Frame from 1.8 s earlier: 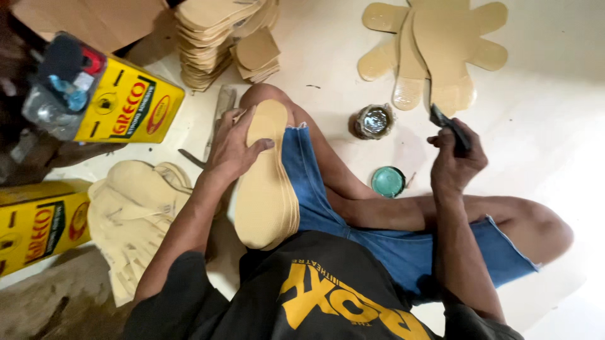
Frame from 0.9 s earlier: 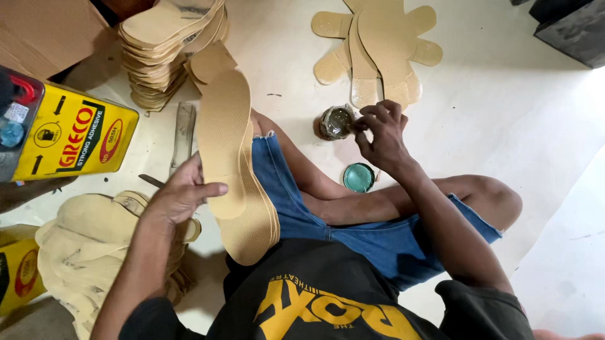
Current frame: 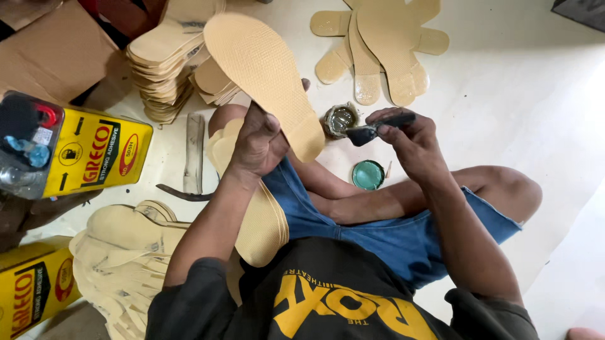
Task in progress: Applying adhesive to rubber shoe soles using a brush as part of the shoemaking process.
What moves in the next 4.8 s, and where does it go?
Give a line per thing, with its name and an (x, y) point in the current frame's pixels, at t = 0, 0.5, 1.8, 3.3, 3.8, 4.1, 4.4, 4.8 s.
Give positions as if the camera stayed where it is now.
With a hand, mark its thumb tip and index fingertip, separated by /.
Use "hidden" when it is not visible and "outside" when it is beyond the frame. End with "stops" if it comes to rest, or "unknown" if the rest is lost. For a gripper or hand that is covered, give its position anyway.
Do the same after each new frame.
black-handled glue brush: (380, 127) (350, 157) (369, 161) (365, 152) (365, 161) (374, 155) (371, 145) (368, 172)
tan textured rubber sole: (267, 85) (273, 91) (274, 94) (278, 100) (279, 97) (277, 98) (293, 101) (289, 96)
left hand: (274, 119)/(280, 76) (304, 139)/(287, 85) (309, 151)/(294, 95) (319, 146)/(316, 104) (320, 148)/(311, 108) (309, 149)/(295, 103) (309, 135)/(309, 100) (310, 130)/(311, 107)
right hand: (378, 127)/(374, 125) (341, 158)/(342, 155) (365, 156)/(367, 156) (361, 151)/(360, 149) (363, 156)/(360, 155) (372, 153)/(367, 153) (367, 144)/(365, 142) (362, 171)/(360, 167)

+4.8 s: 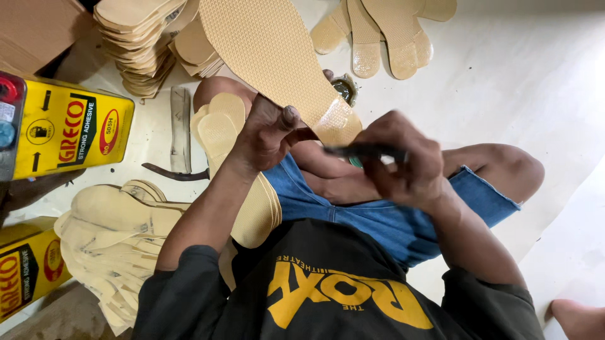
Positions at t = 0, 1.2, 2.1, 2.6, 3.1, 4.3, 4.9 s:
black-handled glue brush: (365, 151) (357, 129) (358, 125) (374, 145) (376, 125) (379, 108) (363, 112)
tan textured rubber sole: (276, 64) (299, 74) (306, 77) (284, 69) (279, 58) (257, 55) (250, 60)
left hand: (301, 104)/(302, 78) (289, 103)/(296, 69) (283, 91)/(311, 64) (260, 86)/(307, 66) (262, 79)/(305, 55) (269, 85)/(271, 46) (287, 96)/(267, 60)
right hand: (359, 151)/(357, 146) (358, 126)/(346, 121) (354, 128)/(348, 118) (369, 146)/(369, 136) (374, 128)/(373, 117) (379, 112)/(377, 111) (366, 112)/(367, 106)

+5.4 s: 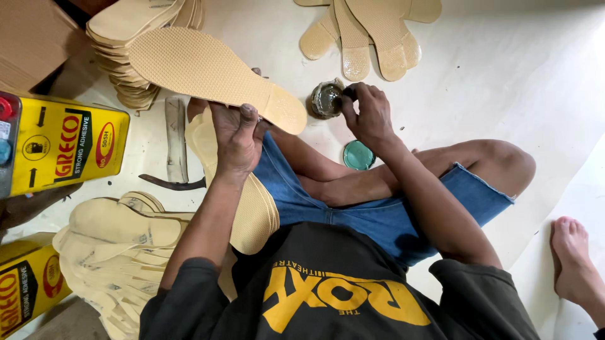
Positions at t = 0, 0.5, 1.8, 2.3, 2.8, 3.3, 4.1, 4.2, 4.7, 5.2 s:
black-handled glue brush: (346, 94) (350, 121) (337, 133) (343, 121) (345, 143) (515, 61) (485, 57) (483, 58) (467, 65) (417, 77)
tan textured rubber sole: (217, 77) (240, 80) (293, 87) (259, 61) (263, 53) (347, 5) (395, 3) stops
left hand: (247, 104)/(218, 75) (241, 97)/(238, 71) (270, 97)/(292, 79) (244, 80)/(263, 50) (257, 79)/(223, 62) (328, 6)/(324, 2) (377, 14)/(367, 13) (378, 10)/(364, 13) (297, 48)/(289, 24) (240, 152)/(210, 114)
right hand: (346, 96)/(349, 96) (353, 121)/(352, 125) (335, 132)/(322, 129) (338, 125)/(336, 115) (343, 139)/(339, 134) (512, 61)/(510, 66) (484, 56)/(479, 58) (483, 57)/(479, 59) (463, 65)/(466, 68) (415, 79)/(415, 78)

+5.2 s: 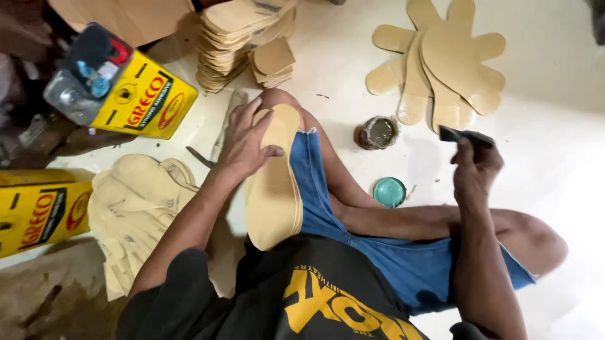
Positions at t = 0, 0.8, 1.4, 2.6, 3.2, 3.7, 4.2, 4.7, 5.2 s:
black-handled glue brush: (466, 137) (400, 134) (401, 147) (391, 175) (383, 187) (401, 189) (427, 158) (390, 188) (395, 184)
tan textured rubber sole: (271, 178) (243, 99) (305, 75) (320, 91) (322, 91) (319, 90) (324, 95) (322, 95) (327, 95)
left hand: (285, 153)/(272, 112) (260, 157)/(255, 120) (294, 100)/(309, 70) (339, 153)/(342, 96) (338, 157)/(343, 98) (340, 160)/(344, 93) (345, 161)/(350, 97) (350, 159)/(353, 103) (358, 159)/(360, 109)
right hand: (464, 139)/(464, 138) (399, 138)/(403, 138) (400, 147)/(401, 142) (386, 172)/(386, 164) (385, 193)/(377, 179) (395, 184)/(399, 180) (421, 154)/(423, 153) (386, 184)/(385, 175) (391, 181)/(392, 171)

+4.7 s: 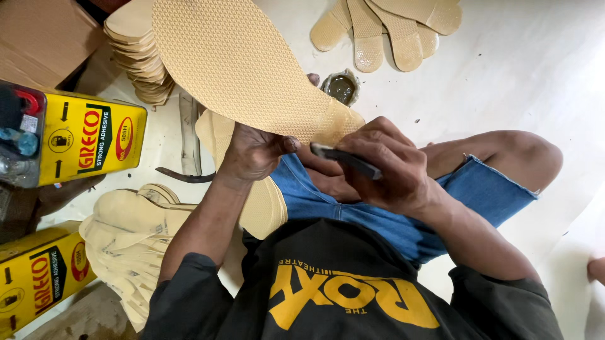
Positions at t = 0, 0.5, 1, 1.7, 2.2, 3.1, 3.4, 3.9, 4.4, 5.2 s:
black-handled glue brush: (346, 160) (350, 154) (353, 157) (350, 147) (360, 126) (352, 142) (373, 123) (358, 125) (355, 107) (353, 113)
tan textured rubber sole: (251, 77) (255, 76) (255, 74) (266, 77) (269, 79) (302, 91) (288, 80) (276, 64) (267, 61) (263, 60)
left hand: (303, 137)/(282, 77) (309, 136)/(291, 82) (314, 133)/(293, 75) (304, 128)/(290, 74) (296, 127)/(286, 79) (282, 110)/(320, 86) (261, 102)/(306, 78) (262, 88)/(290, 59) (259, 87)/(275, 52) (267, 86)/(266, 50)
right hand: (341, 157)/(335, 148) (346, 151)/(343, 141) (348, 158)/(345, 144) (349, 145)/(344, 142) (356, 129)/(351, 121) (329, 195)/(345, 134) (368, 124)/(364, 112) (357, 127)/(352, 123) (352, 105)/(346, 100) (352, 112)/(342, 101)

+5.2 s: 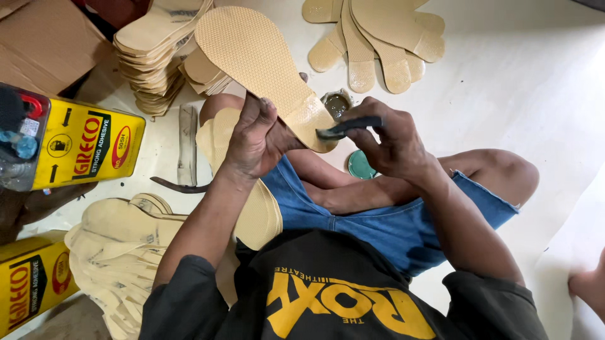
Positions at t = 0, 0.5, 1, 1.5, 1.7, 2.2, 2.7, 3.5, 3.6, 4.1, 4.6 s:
black-handled glue brush: (350, 127) (370, 131) (353, 124) (373, 104) (349, 101) (355, 115) (322, 150) (339, 155) (338, 170) (361, 136) (367, 130)
tan textured rubber sole: (267, 77) (257, 80) (245, 82) (217, 84) (235, 93) (250, 95) (277, 95) (267, 84) (262, 79) (252, 66) (246, 56)
left hand: (270, 101)/(269, 69) (262, 105)/(261, 73) (285, 120)/(267, 83) (266, 119)/(239, 86) (250, 120)/(243, 91) (256, 116)/(255, 89) (285, 124)/(283, 87) (255, 102)/(277, 77) (242, 94)/(280, 74) (254, 93)/(249, 60) (214, 45)/(206, 32)
right hand: (348, 126)/(340, 116) (370, 129)/(372, 127) (353, 127)/(351, 122) (370, 103)/(367, 102) (348, 100)/(350, 99) (351, 116)/(351, 115) (318, 149)/(310, 143) (335, 151)/(329, 146) (335, 167)/(328, 160) (356, 139)/(355, 130) (360, 133)/(360, 130)

